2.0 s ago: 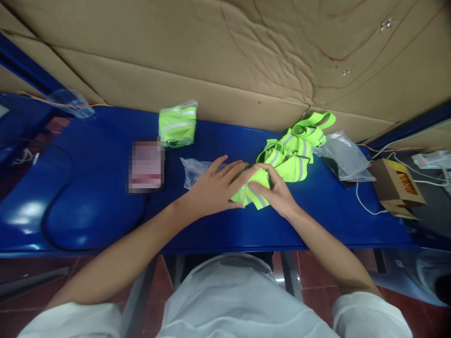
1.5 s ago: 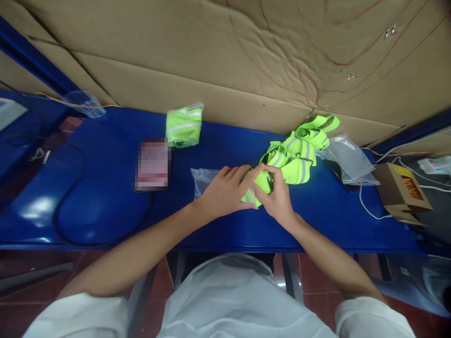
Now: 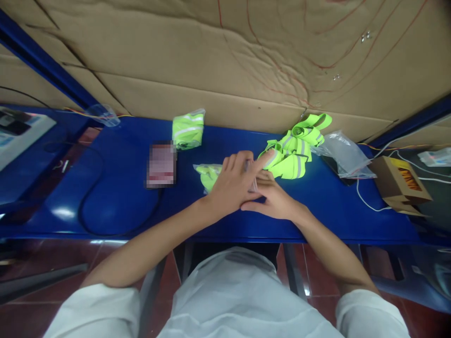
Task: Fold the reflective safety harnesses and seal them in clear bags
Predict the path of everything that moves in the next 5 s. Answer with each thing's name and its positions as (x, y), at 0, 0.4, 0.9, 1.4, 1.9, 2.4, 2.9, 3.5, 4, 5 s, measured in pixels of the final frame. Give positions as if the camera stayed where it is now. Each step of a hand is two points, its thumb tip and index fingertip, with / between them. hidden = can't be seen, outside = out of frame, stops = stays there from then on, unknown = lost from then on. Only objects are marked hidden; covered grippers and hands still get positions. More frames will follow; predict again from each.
folded neon reflective harness: (215, 178) (228, 190) (222, 194) (225, 187) (225, 189) (226, 195) (227, 195) (227, 194) (227, 200) (227, 200)
clear zip bag: (220, 179) (233, 189) (227, 189) (229, 180) (229, 183) (228, 189) (229, 189) (229, 189) (229, 195) (229, 195)
left hand: (264, 185)/(271, 153) (243, 174)/(242, 171) (240, 166)/(239, 169) (231, 147)/(231, 155) (232, 150)/(230, 157) (240, 161)/(239, 165) (238, 160)/(238, 161) (237, 160)/(236, 160) (243, 169)/(240, 171) (244, 169)/(241, 171)
right hand: (244, 206)/(242, 193) (249, 194)/(246, 194) (250, 184)/(248, 175) (259, 169)/(260, 173) (257, 169)/(260, 176) (254, 174)/(258, 179) (254, 173)/(255, 174) (255, 170)/(256, 173) (252, 174)/(253, 176) (252, 172)/(253, 175)

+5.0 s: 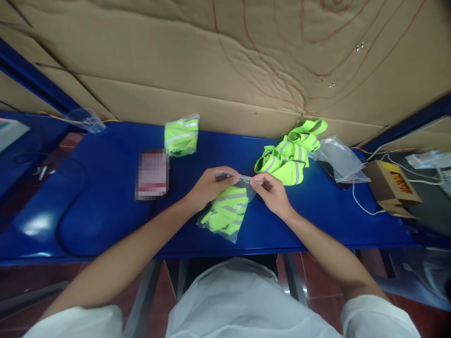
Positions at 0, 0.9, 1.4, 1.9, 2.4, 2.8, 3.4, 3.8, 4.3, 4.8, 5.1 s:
folded neon reflective harness: (225, 211) (231, 206) (232, 201) (237, 208) (236, 210) (237, 212) (238, 215) (237, 215) (236, 224) (240, 197) (215, 147)
clear zip bag: (228, 206) (233, 200) (234, 194) (238, 200) (237, 206) (237, 207) (238, 211) (237, 212) (237, 217) (242, 188) (214, 143)
left hand: (243, 179)/(239, 180) (239, 173)/(240, 176) (233, 165)/(240, 168) (234, 169)/(244, 169) (245, 180)/(244, 180) (245, 181)/(243, 182) (248, 183)/(248, 185) (246, 181)/(250, 183) (235, 185)/(244, 189) (238, 185)/(236, 163) (216, 142)/(189, 115)
right hand: (251, 181)/(252, 184) (255, 179)/(255, 180) (263, 174)/(265, 180) (259, 178)/(260, 180) (257, 182)/(256, 182) (256, 183)/(256, 185) (253, 185)/(251, 185) (255, 185)/(252, 187) (263, 191)/(259, 192) (270, 169)/(265, 168) (283, 162)/(274, 164)

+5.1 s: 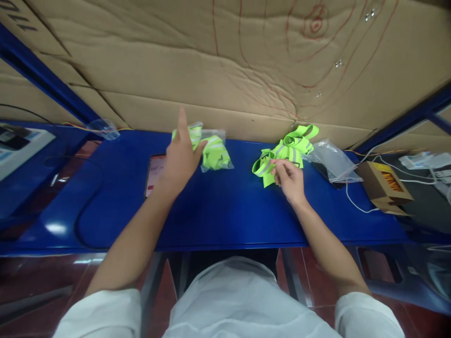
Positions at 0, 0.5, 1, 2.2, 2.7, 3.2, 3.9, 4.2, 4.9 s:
neon reflective harness with black buckle: (273, 166) (274, 166) (259, 175) (258, 168) (253, 170) (250, 166) (252, 167) (251, 169) (251, 176)
left hand: (216, 145)/(193, 123) (242, 184)/(245, 175) (249, 192)/(236, 156) (252, 203)/(255, 186) (251, 202)/(251, 182) (235, 163)/(234, 173) (234, 167)/(229, 182) (242, 184)/(240, 177) (243, 185)/(237, 173)
right hand: (276, 162)/(269, 164) (275, 163)/(272, 160) (259, 181)/(259, 168) (286, 159)/(281, 148) (274, 163)/(271, 155) (248, 196)/(247, 171) (250, 187)/(252, 168) (251, 184)/(250, 170) (255, 186)/(263, 192)

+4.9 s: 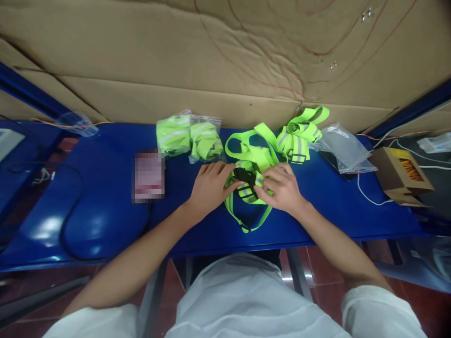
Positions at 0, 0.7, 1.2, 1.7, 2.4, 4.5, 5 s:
neon reflective harness with black buckle: (251, 176) (252, 182) (250, 181) (251, 179) (249, 177) (264, 202) (246, 203)
left hand: (243, 183)/(235, 169) (245, 190)/(244, 181) (243, 193)/(239, 178) (243, 197)/(247, 187) (241, 194)/(246, 185) outside (112, 121)/(104, 107)
right hand: (255, 185)/(265, 190) (255, 185)/(254, 184) (253, 192)/(251, 191) (244, 202)/(245, 176) (245, 201)/(245, 174) outside (343, 132)/(338, 136)

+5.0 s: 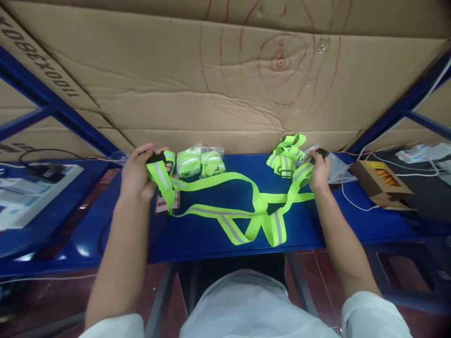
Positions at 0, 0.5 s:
left hand: (155, 155)/(152, 146) (183, 162)/(177, 147)
right hand: (314, 149)/(312, 153) (301, 159)/(303, 154)

